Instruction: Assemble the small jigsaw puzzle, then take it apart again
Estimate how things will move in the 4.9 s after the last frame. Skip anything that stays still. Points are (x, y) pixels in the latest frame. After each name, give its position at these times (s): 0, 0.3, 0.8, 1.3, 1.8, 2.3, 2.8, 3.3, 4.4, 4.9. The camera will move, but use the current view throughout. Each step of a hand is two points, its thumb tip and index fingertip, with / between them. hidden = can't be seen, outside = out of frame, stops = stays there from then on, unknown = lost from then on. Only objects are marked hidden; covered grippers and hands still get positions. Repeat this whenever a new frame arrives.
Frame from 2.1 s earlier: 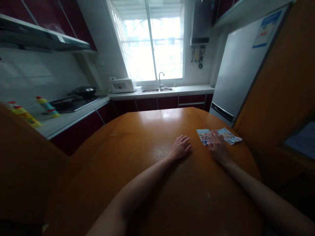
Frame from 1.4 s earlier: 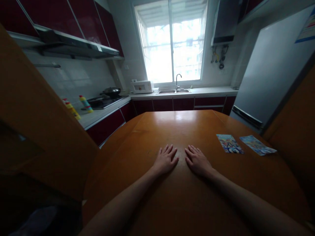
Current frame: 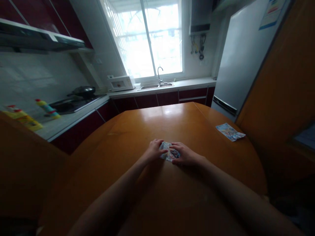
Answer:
small jigsaw puzzle: (170, 152) (162, 161) (162, 165) (168, 165) (166, 164) (166, 165) (167, 164) (167, 163) (168, 162) (167, 158)
left hand: (166, 150)/(164, 142) (159, 169)/(159, 151) (162, 158)/(160, 152) (170, 148)/(171, 148) (166, 147)/(170, 143) (169, 146)/(169, 149) (170, 147)/(169, 145) (169, 148)/(171, 147) (165, 172)/(170, 153) (163, 154)/(166, 152)
right hand: (173, 163)/(169, 148) (169, 173)/(165, 151) (166, 161)/(168, 155) (169, 149)/(167, 150) (169, 147)/(167, 146) (168, 148)/(169, 146) (169, 146)/(169, 144) (172, 145)/(170, 147) (174, 146)/(174, 144) (170, 169)/(171, 156)

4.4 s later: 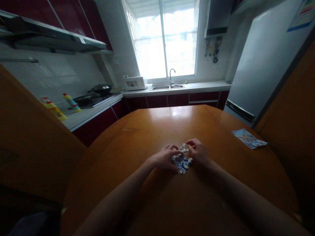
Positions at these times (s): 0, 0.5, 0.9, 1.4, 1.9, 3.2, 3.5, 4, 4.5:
small jigsaw puzzle: (182, 161) (181, 158) (179, 155) (180, 156) (179, 155) (180, 157) (178, 156) (179, 158) (182, 156)
left hand: (177, 172)/(183, 153) (175, 153)/(179, 151) (172, 152)/(176, 142) (174, 143)/(172, 139) (174, 145)/(174, 143) (180, 147)/(181, 143) (176, 152)/(176, 149) (176, 156)/(176, 157) (175, 158)/(177, 152)
right hand: (188, 146)/(187, 145) (182, 170)/(183, 156) (184, 163)/(184, 159) (188, 153)/(185, 154) (187, 150)/(186, 153) (183, 151)/(180, 150) (182, 153)/(180, 154) (180, 155)/(180, 157) (190, 147)/(189, 149)

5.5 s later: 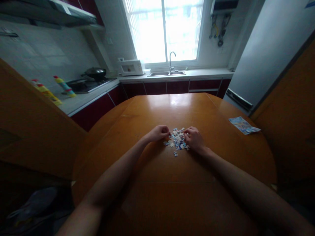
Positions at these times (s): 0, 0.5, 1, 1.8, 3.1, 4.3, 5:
left hand: (171, 135)/(168, 135) (175, 131)/(173, 130) (178, 133)/(176, 133) (167, 147)/(166, 143) (178, 143)/(179, 140) (178, 135)/(179, 137) (178, 137)/(180, 136)
right hand: (185, 134)/(183, 135) (177, 135)/(177, 130) (178, 135)/(179, 132) (178, 151)/(179, 141) (190, 136)/(188, 138) (189, 131)/(186, 132) (189, 132)/(189, 131)

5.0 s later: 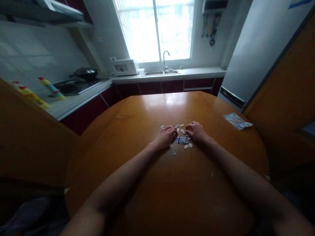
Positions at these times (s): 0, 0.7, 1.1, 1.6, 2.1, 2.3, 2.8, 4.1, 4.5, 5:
left hand: (176, 135)/(178, 135) (177, 137)/(178, 136) (173, 134)/(173, 134) (172, 132)/(175, 132) (178, 147)/(178, 141) (176, 147)/(175, 141) (175, 148)/(178, 142) (177, 136)/(178, 134) (178, 139)/(179, 141) (174, 131)/(175, 132)
right hand: (186, 131)/(186, 129) (188, 126)/(186, 128) (189, 126)/(186, 129) (191, 126)/(187, 125) (189, 135)/(188, 132) (182, 148)/(180, 141) (180, 146)/(178, 140) (183, 132)/(181, 132) (185, 131)/(184, 132) (187, 130)/(184, 132)

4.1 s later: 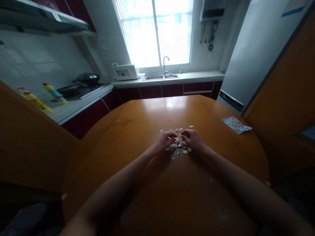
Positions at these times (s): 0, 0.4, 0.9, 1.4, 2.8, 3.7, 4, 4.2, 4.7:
small jigsaw puzzle: (179, 145) (180, 144) (179, 144) (183, 141) (178, 143) (191, 143) (185, 141) (182, 140) (178, 138)
left hand: (176, 140)/(178, 139) (177, 144)/(178, 145) (173, 135)/(174, 136) (181, 151)/(184, 142) (168, 131)/(170, 131) (194, 154)/(190, 133) (210, 156)/(213, 145) (206, 146)/(209, 142) (199, 140)/(201, 134)
right hand: (182, 136)/(180, 137) (184, 135)/(183, 136) (185, 134)/(183, 136) (198, 123)/(194, 125) (186, 120)/(179, 124) (191, 124)/(186, 127) (211, 118)/(208, 116) (228, 121)/(230, 119) (231, 126)/(237, 126)

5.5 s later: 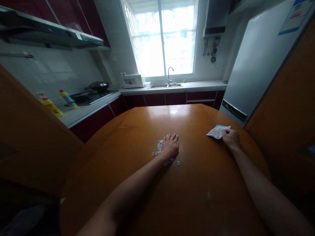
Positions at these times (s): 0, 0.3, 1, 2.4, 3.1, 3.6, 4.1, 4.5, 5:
small jigsaw puzzle: (163, 149) (138, 147) (134, 149) (124, 148) (129, 147) (126, 148) stops
blue illustrated picture sheet: (219, 132) (202, 134) (199, 137) (190, 140) (190, 139) (165, 151) (148, 149) (109, 147) (109, 146)
left hand: (178, 142)/(179, 136) (150, 141)/(152, 136) (158, 149)/(160, 142) (140, 146)/(141, 141) (131, 147)/(126, 141) (146, 147)/(145, 141) (147, 147)/(146, 147) (107, 145)/(104, 144) (169, 155)/(168, 143)
right hand: (223, 131)/(222, 132) (206, 133)/(204, 133) (205, 137)/(203, 136) (197, 138)/(196, 138) (196, 138)/(195, 139) (173, 149)/(171, 148) (160, 157)/(155, 149) (162, 152)/(160, 150) (177, 150)/(177, 141)

